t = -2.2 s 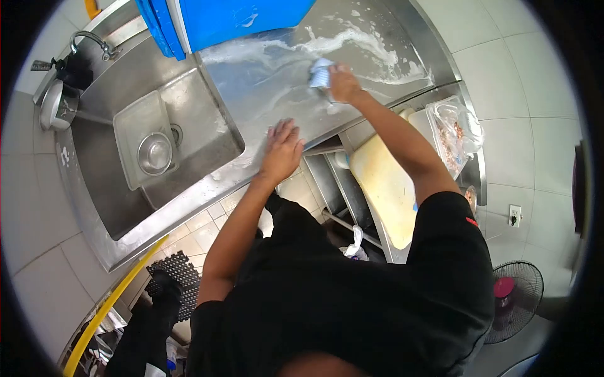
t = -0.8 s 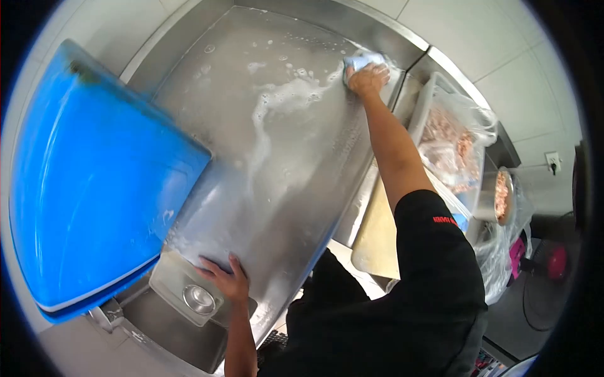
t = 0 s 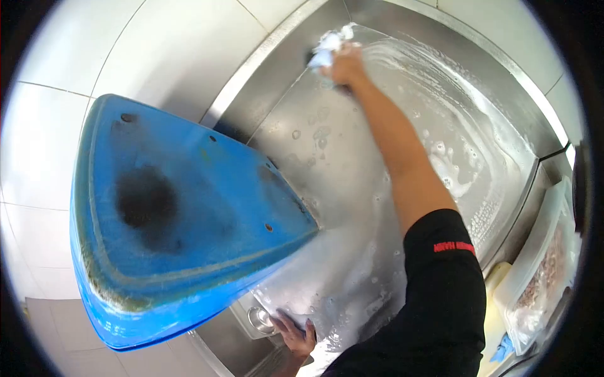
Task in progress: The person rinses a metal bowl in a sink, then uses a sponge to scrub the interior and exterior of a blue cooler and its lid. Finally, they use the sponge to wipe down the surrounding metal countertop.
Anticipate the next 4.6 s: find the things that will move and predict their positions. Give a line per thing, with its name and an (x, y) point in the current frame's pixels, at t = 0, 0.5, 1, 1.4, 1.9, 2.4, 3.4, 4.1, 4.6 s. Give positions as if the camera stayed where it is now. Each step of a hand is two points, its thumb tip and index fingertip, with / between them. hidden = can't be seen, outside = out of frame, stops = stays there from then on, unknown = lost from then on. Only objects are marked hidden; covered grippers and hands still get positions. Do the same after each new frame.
light blue cloth with green scouring sponge: (330, 50) (386, 146) (332, 180) (287, 206) (433, 117) (423, 91) (416, 188) (406, 50) (506, 119)
blue cooler with lid: (175, 221) (175, 221) (191, 238) (167, 246) (170, 241) stops
left hand: (310, 323)/(279, 313) (304, 326)/(276, 316) (202, 318)/(182, 311) (189, 322)/(180, 315) (295, 317)/(265, 309) (307, 307)/(264, 298) (335, 333)/(318, 314) (359, 295)/(337, 265) (357, 295)/(338, 268)
right hand: (320, 68)/(336, 51) (374, 168)/(393, 142) (316, 197)/(307, 177) (297, 225)/(300, 199) (414, 128)/(444, 111) (405, 108)/(427, 89) (415, 203)/(424, 185) (411, 60)/(413, 50) (503, 123)/(515, 127)

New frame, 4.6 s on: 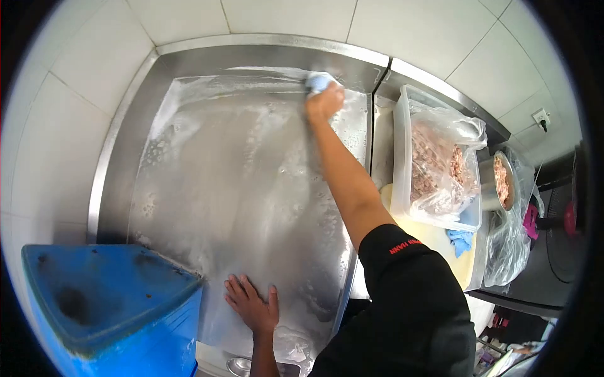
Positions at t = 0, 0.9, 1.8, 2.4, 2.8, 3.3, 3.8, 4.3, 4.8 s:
light blue cloth with green scouring sponge: (320, 85) (258, 57) (111, 169) (130, 170) (168, 85) (256, 81) (181, 67) (140, 106) (169, 69)
right hand: (318, 90)/(330, 85) (267, 68)/(256, 56) (104, 178)/(119, 148) (124, 184)/(135, 163) (166, 94)/(168, 82) (260, 89)/(263, 79) (177, 75)/(188, 64) (141, 118)/(149, 94) (173, 78)/(172, 76)

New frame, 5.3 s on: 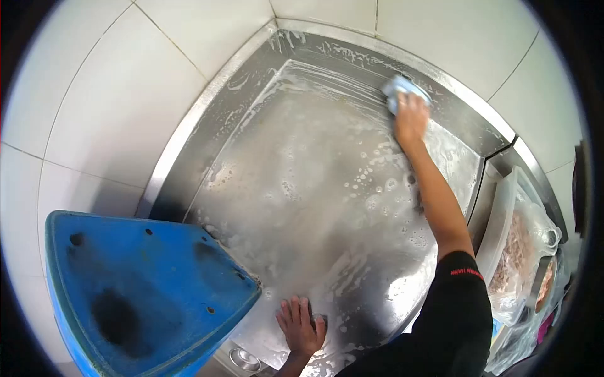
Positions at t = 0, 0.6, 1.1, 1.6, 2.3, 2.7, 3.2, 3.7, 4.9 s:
light blue cloth with green scouring sponge: (404, 93) (426, 93) (263, 185) (296, 330) (294, 359) (313, 340) (402, 314) hidden (226, 151)
blue cooler with lid: (142, 297) (142, 297) (142, 297) (139, 293) (173, 282) (179, 275) (320, 171) (393, 118) (393, 118)
left hand: (321, 319)/(302, 302) (320, 316)/(304, 299) (305, 334)/(299, 320) (153, 373)/(152, 359) (160, 373)/(150, 361) (138, 353)/(139, 323) (215, 335)/(214, 303) (243, 326)/(198, 299) outside
right hand: (400, 107)/(399, 93) (423, 100)/(422, 89) (272, 195)/(268, 176) (289, 337)/(289, 321) (288, 365)/(292, 354) (305, 347)/(304, 330) (398, 314)/(408, 300) (251, 289)/(266, 270) (222, 159)/(227, 144)

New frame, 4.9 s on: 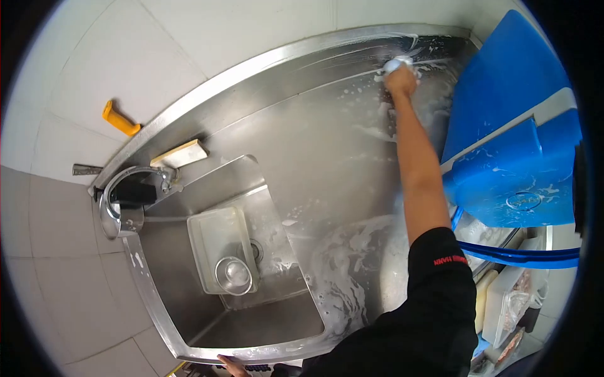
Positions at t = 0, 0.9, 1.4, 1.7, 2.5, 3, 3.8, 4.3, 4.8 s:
light blue cloth with green scouring sponge: (397, 68) (308, 62) hidden hidden (328, 8) (296, 26) (246, 63) (283, 81) (252, 232)
right hand: (390, 70)/(401, 65) (285, 68)/(321, 54) unknown

